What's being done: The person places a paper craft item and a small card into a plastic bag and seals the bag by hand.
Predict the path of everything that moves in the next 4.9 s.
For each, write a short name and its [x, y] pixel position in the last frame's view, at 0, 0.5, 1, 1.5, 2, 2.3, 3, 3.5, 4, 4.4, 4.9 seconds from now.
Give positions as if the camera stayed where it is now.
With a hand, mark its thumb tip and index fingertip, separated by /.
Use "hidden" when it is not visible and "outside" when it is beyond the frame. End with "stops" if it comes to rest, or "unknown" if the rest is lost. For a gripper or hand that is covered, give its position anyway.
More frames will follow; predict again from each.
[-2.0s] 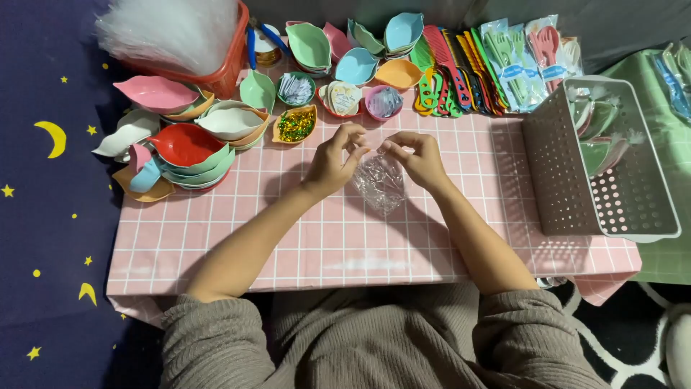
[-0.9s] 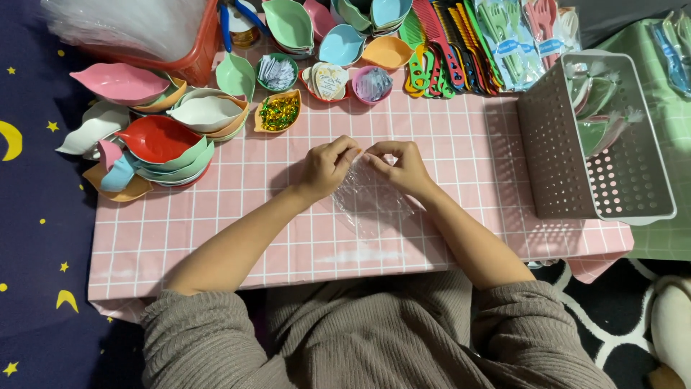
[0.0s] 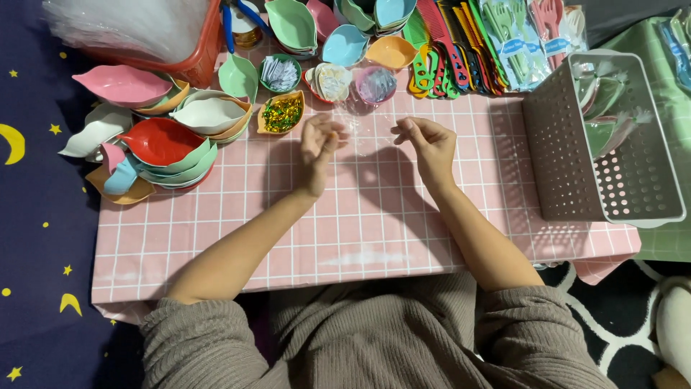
clear plastic bag: [365, 117] [371, 116] [371, 136] [372, 137] [373, 136] [372, 136] [372, 134] [372, 139] [367, 150] [362, 151] [375, 166]
left hand: [335, 132]/[330, 114] [357, 143]/[357, 144] [357, 147]/[361, 144] [356, 144]/[359, 144] [360, 147]/[359, 150] [361, 146]/[359, 151] [360, 151]/[348, 142] [361, 151]/[364, 133] [357, 150]/[359, 128] [350, 145]/[347, 113] [357, 163]/[357, 113]
right hand: [404, 120]/[398, 120] [402, 122]/[395, 122] [381, 143]/[380, 130] [385, 132]/[386, 131] [381, 133]/[384, 134] [384, 133]/[386, 134] [380, 140]/[382, 142] [372, 144]/[373, 147] [366, 155]/[368, 156] [362, 162]/[363, 160] [377, 144]/[373, 142]

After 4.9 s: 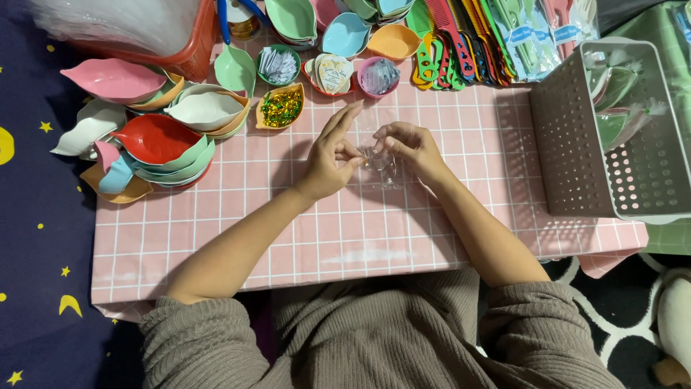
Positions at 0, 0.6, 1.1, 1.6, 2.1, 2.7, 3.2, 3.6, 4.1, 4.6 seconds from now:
clear plastic bag: [378, 162] [382, 173] [385, 161] [379, 161] [386, 160] [394, 153] [396, 145] [391, 149] [385, 151] [383, 154]
white leaf-shaped dish: [205, 109] [205, 109] [205, 109] [205, 109] [205, 109] [205, 109] [205, 109] [205, 109] [214, 107] [202, 79]
left hand: [359, 158]/[359, 106] [373, 165]/[379, 130] [367, 162]/[366, 113] [364, 162]/[367, 114] [368, 159]/[380, 143] [365, 195]/[380, 171] [312, 113]/[313, 110] [232, 115]/[227, 104] [220, 122]/[227, 111] [226, 100]/[214, 94]
right hand: [380, 139]/[375, 136] [384, 129]/[380, 136] [420, 104]/[407, 112] [409, 113]/[411, 96] [397, 125]/[399, 108] [421, 106]/[428, 91] [435, 100]/[441, 88] [422, 107]/[426, 93] [415, 111]/[418, 98] [411, 113]/[413, 104]

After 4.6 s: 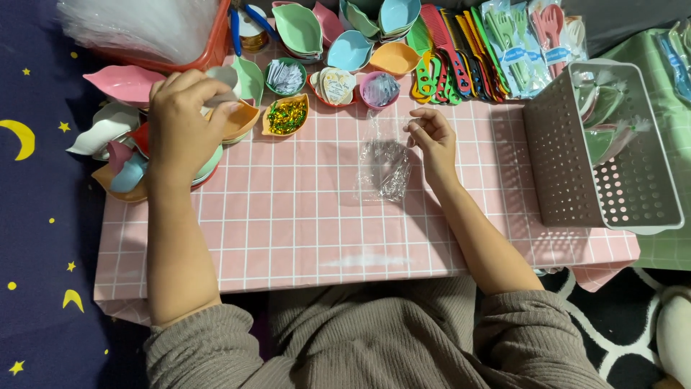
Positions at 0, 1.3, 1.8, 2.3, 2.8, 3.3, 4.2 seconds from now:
clear plastic bag: [383, 162] [372, 185] [365, 191] [361, 192] [358, 200] [371, 203] [367, 195]
white leaf-shaped dish: [219, 84] [343, 121] [345, 120] [346, 125] [350, 132] [356, 145] [368, 133]
left hand: [238, 107]/[227, 100] [329, 140]/[328, 104] [334, 142]/[331, 103] [336, 144]/[335, 104] [342, 150]/[343, 110] [350, 163]/[352, 124] [359, 160]/[349, 137]
right hand: [411, 124]/[412, 116] [381, 146]/[379, 136] [373, 155]/[371, 147] [372, 156]/[374, 150] [367, 159]/[369, 157] [374, 150]/[376, 148] [385, 143]/[390, 125]

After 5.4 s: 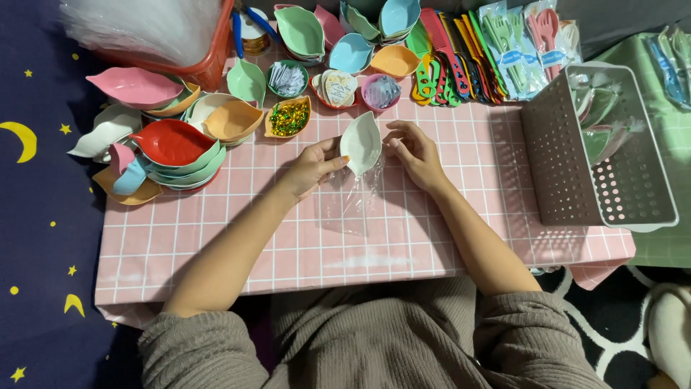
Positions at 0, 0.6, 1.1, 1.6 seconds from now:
clear plastic bag: [352, 197] [326, 195] stops
white leaf-shaped dish: [361, 144] [335, 143] stops
left hand: [351, 160]/[352, 137] [324, 161]/[329, 140] stops
right hand: [391, 140]/[387, 125] [499, 258]/[481, 270] unknown

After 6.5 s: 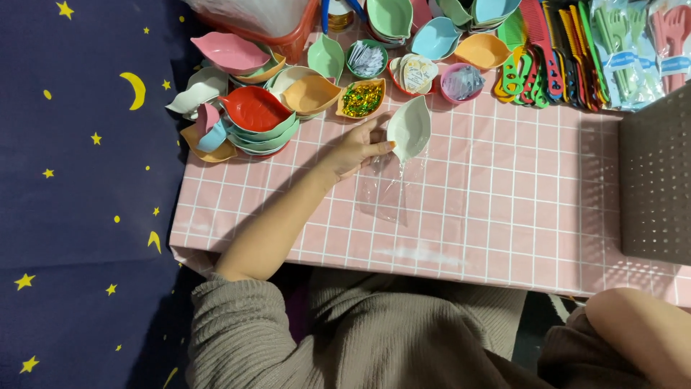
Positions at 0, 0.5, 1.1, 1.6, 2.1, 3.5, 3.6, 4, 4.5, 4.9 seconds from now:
clear plastic bag: [391, 184] [393, 185] [388, 185] [391, 181] [391, 181] [419, 177] [424, 174] [433, 172] [434, 182] [437, 176]
white leaf-shaped dish: [409, 129] [409, 130] [406, 129] [409, 127] [410, 127] [433, 122] [439, 120] [453, 115] [455, 129] [447, 141]
small heart-shaped printed card: [417, 73] [417, 73] [417, 73] [417, 73] [419, 71] [438, 127] [444, 127] [453, 124] [453, 135] [447, 149]
left hand: [393, 145]/[390, 115] [395, 146]/[391, 113] [391, 146]/[390, 114] [395, 143]/[394, 116] [396, 143]/[397, 116] [428, 138]/[426, 112] [436, 135]/[435, 109] [446, 131]/[444, 104] [442, 143]/[442, 114] [440, 136]/[441, 112]

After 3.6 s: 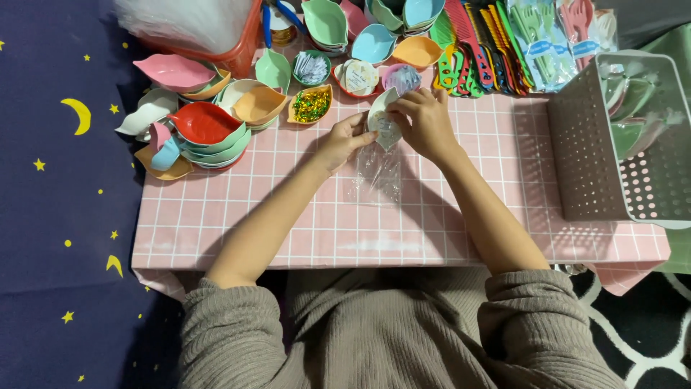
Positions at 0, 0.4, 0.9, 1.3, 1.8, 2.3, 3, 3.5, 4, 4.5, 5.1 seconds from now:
clear plastic bag: [377, 171] [385, 168] [384, 177] [386, 171] [387, 164] [387, 160] stops
white leaf-shaped dish: [383, 119] [395, 112] [396, 124] [391, 136] [388, 139] [388, 154] [383, 168] stops
small heart-shaped printed card: [384, 123] [395, 121] [395, 130] [390, 143] [386, 144] [387, 158] [383, 170] stops
left hand: [382, 133]/[379, 109] [390, 127]/[386, 103] [388, 139]/[386, 113] [385, 133]/[385, 111] [378, 128]/[376, 119] [378, 121]/[374, 122] [377, 120]/[371, 121] [383, 119]/[392, 123] [383, 127]/[382, 121] [384, 126]/[381, 113] [388, 129]/[388, 126]
right hand: [391, 114]/[389, 112] [418, 101]/[418, 86] [405, 115]/[404, 88] [400, 120]/[395, 107] [398, 126]/[400, 123] [396, 124]/[397, 124] [389, 132]/[398, 126] [390, 129]/[399, 126] [401, 114]/[406, 99] [397, 122]/[391, 139] [393, 124]/[381, 127]

